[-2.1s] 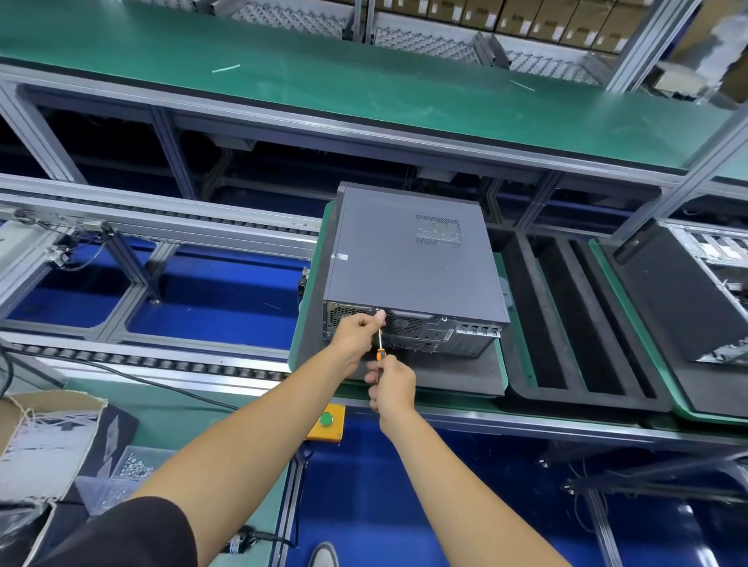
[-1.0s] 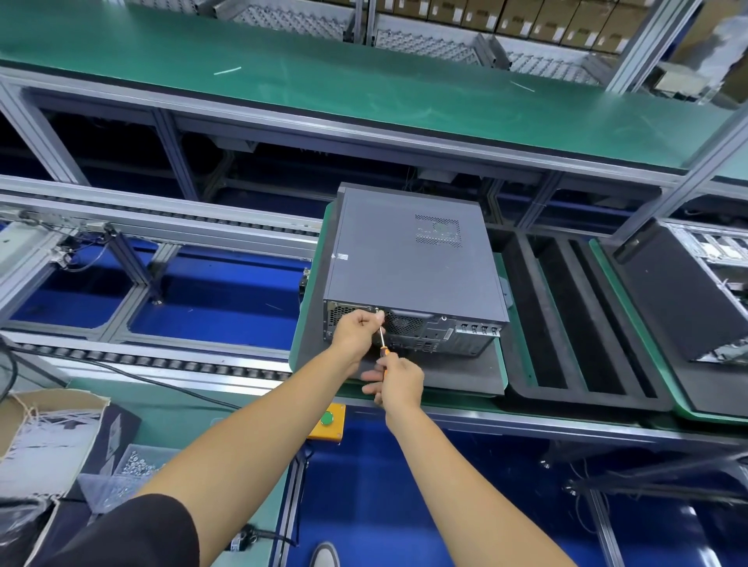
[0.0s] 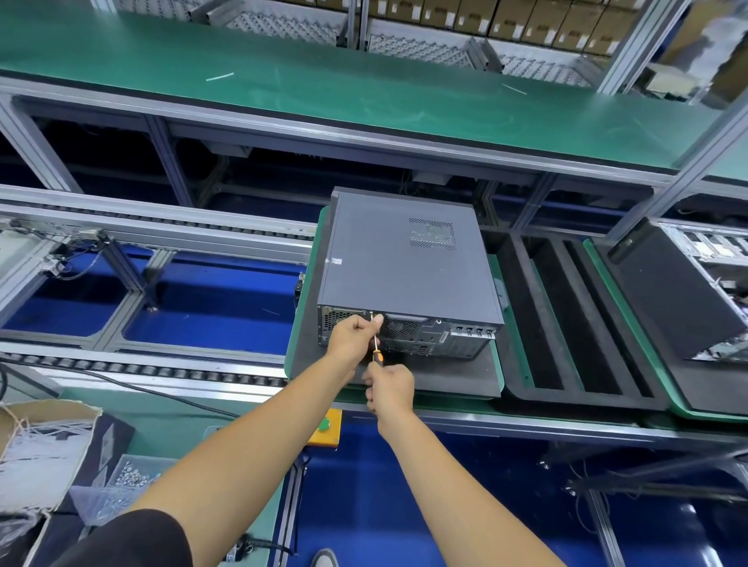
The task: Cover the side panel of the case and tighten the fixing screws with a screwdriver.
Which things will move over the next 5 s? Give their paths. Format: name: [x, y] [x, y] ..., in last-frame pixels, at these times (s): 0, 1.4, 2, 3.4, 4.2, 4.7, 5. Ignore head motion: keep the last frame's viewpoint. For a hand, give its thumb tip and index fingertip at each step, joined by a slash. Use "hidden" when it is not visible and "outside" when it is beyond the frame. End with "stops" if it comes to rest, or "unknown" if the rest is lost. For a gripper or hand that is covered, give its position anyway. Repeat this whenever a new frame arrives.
orange-handled screwdriver: [378, 355] [381, 347] [386, 355] [436, 379] [570, 372] [557, 346] [557, 345]
left hand: [379, 317]/[374, 334] [363, 333]/[357, 328] [347, 326]/[362, 327] [400, 338]/[407, 341] [546, 342]/[542, 339] [511, 344]/[514, 342] [511, 368]/[513, 367]
right hand: [371, 370]/[368, 376] [381, 362]/[372, 370] [390, 370]/[386, 372] [442, 395]/[454, 400] [573, 383]/[574, 390] [564, 350]/[566, 361] [563, 348]/[566, 359]

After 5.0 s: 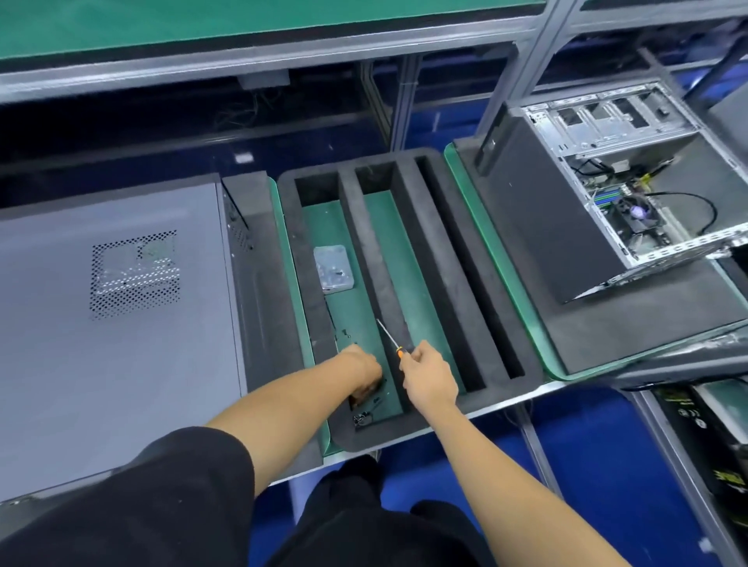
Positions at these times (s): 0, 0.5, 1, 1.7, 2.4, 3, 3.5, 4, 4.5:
orange-handled screwdriver: [400, 351] [399, 352] [401, 349] [396, 361] [397, 359] [397, 356] [398, 355] [401, 364] [400, 484]
left hand: [355, 389]/[364, 377] [358, 395]/[367, 388] [364, 369]/[368, 368] [356, 383]/[360, 375] [356, 389]/[357, 380] [360, 394]/[369, 385] [362, 395]/[365, 376] [366, 336]/[371, 340] [341, 429]/[339, 436]
right hand: [406, 355]/[412, 368] [403, 355]/[411, 368] [409, 360]/[413, 367] [400, 363]/[410, 376] [402, 360]/[413, 376] [403, 358]/[412, 375] [404, 360]/[410, 375] [408, 372]/[410, 384] [409, 489]/[418, 510]

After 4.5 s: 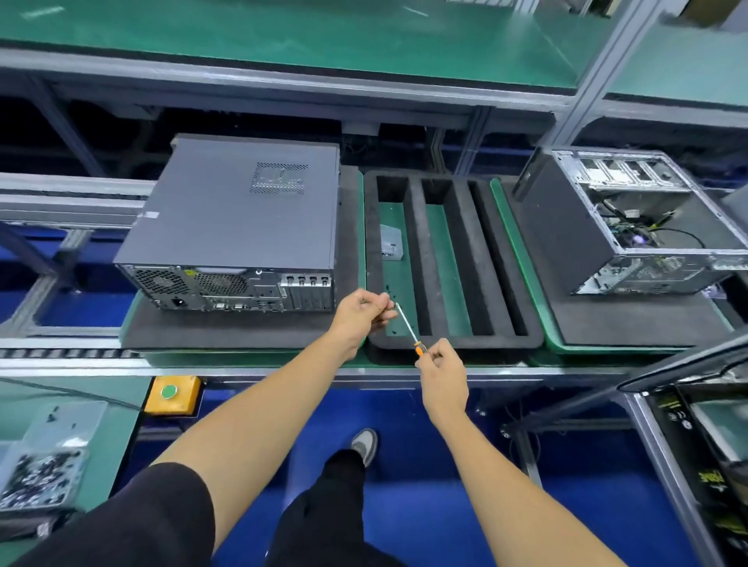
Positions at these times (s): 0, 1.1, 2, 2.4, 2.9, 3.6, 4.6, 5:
orange-handled screwdriver: [418, 347] [432, 282] [430, 262] [430, 261] [429, 261] [428, 260] [382, 329] [327, 332]
small clear plastic screw box: [392, 242] [392, 242] [395, 229] [395, 223] [395, 222] [391, 215] [390, 231] [390, 231]
small fixing screw: hidden hidden hidden hidden hidden hidden [357, 290] [302, 290]
left hand: [386, 297]/[382, 303] [392, 288]/[391, 274] [405, 252]/[389, 240] [395, 236]/[402, 231] [389, 232]/[398, 224] [393, 230]/[395, 213] [352, 284]/[344, 277] [294, 287]/[289, 281]
right hand: [423, 355]/[428, 366] [437, 287]/[444, 296] [432, 274]/[437, 272] [432, 273]/[436, 271] [424, 275]/[433, 265] [430, 270]/[433, 270] [390, 336]/[397, 347] [337, 337]/[342, 350]

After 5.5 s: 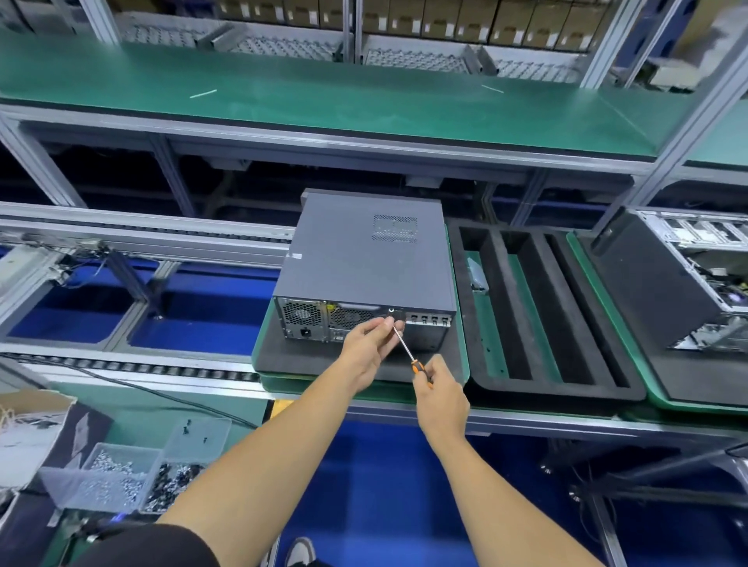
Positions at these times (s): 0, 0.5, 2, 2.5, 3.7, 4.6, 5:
orange-handled screwdriver: [416, 366] [422, 366] [453, 354] [453, 352] [446, 351] stops
small fixing screw: [394, 327] [413, 324] [441, 317] stops
left hand: [390, 324]/[389, 322] [412, 322]/[411, 322] [436, 315]/[420, 313] [433, 317]/[421, 315] [443, 321]/[421, 317] [444, 324]/[425, 322] [449, 325]/[425, 321]
right hand: [423, 372]/[428, 383] [426, 378]/[425, 387] [457, 358]/[461, 372] [456, 357]/[463, 368] [451, 359]/[439, 367] [452, 356]/[440, 367] [448, 361]/[436, 371]

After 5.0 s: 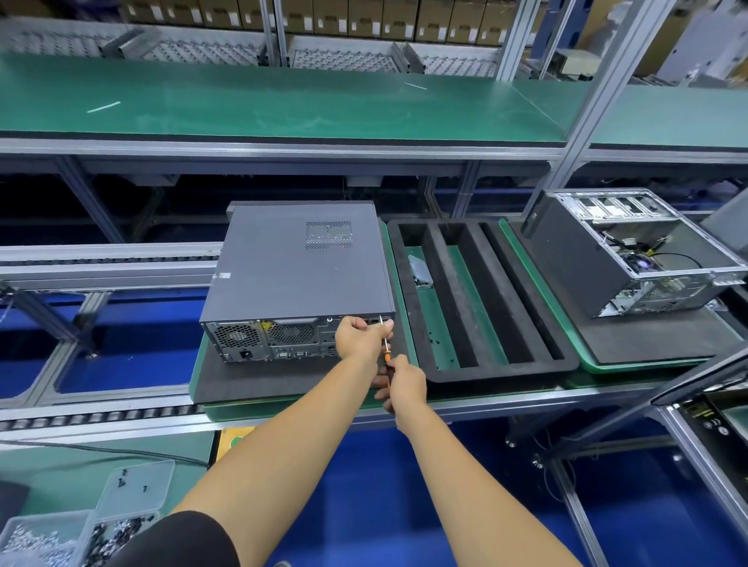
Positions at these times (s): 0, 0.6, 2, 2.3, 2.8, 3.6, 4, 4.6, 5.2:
orange-handled screwdriver: [388, 357] [389, 354] [389, 355] [389, 353] [385, 357] [380, 364] [380, 378] [454, 370] [463, 299]
left hand: [389, 328]/[365, 327] [385, 332]/[364, 327] [388, 333]/[362, 329] [391, 328]/[365, 329] [386, 329]/[359, 327] [352, 350]/[346, 349] [351, 337]/[362, 337] [432, 331]/[431, 336] [439, 302]/[424, 294]
right hand: [392, 363]/[381, 375] [385, 361]/[388, 370] [392, 365]/[380, 374] [390, 363]/[384, 373] [384, 363]/[377, 374] [384, 380]/[377, 384] [384, 395]/[374, 395] [460, 384]/[455, 389] [470, 302]/[469, 312]

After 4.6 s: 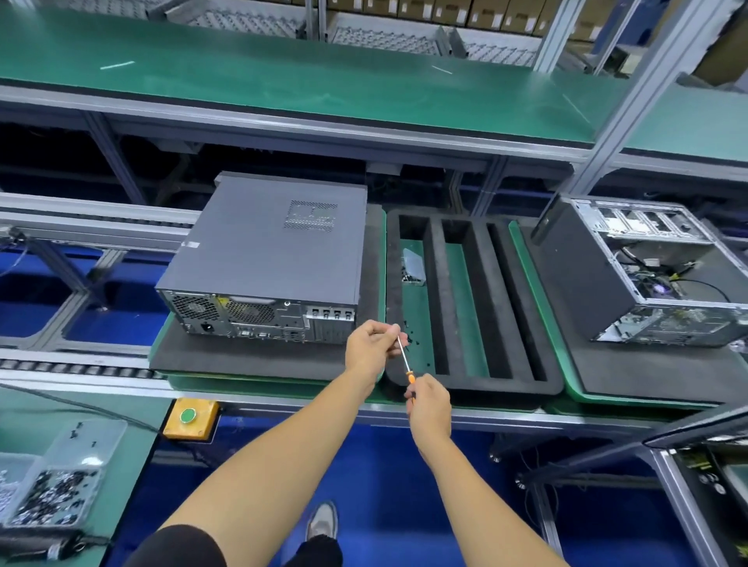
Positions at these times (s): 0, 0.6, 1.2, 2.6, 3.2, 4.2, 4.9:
orange-handled screwdriver: [410, 375] [447, 301] [445, 283] [444, 336] [343, 378] [331, 366] [343, 352]
small fixing screw: hidden hidden hidden [434, 294] [329, 332] [328, 324] [347, 309]
left hand: [396, 330]/[395, 335] [423, 301]/[411, 290] [414, 267]/[423, 265] [428, 295]/[422, 278] [327, 327]/[322, 315] [329, 321]/[329, 319] [343, 304]/[323, 309]
right hand: [415, 391]/[408, 396] [454, 306]/[451, 315] [452, 286]/[452, 296] [451, 339]/[446, 357] [355, 385]/[350, 405] [338, 373]/[329, 392] [348, 356]/[341, 373]

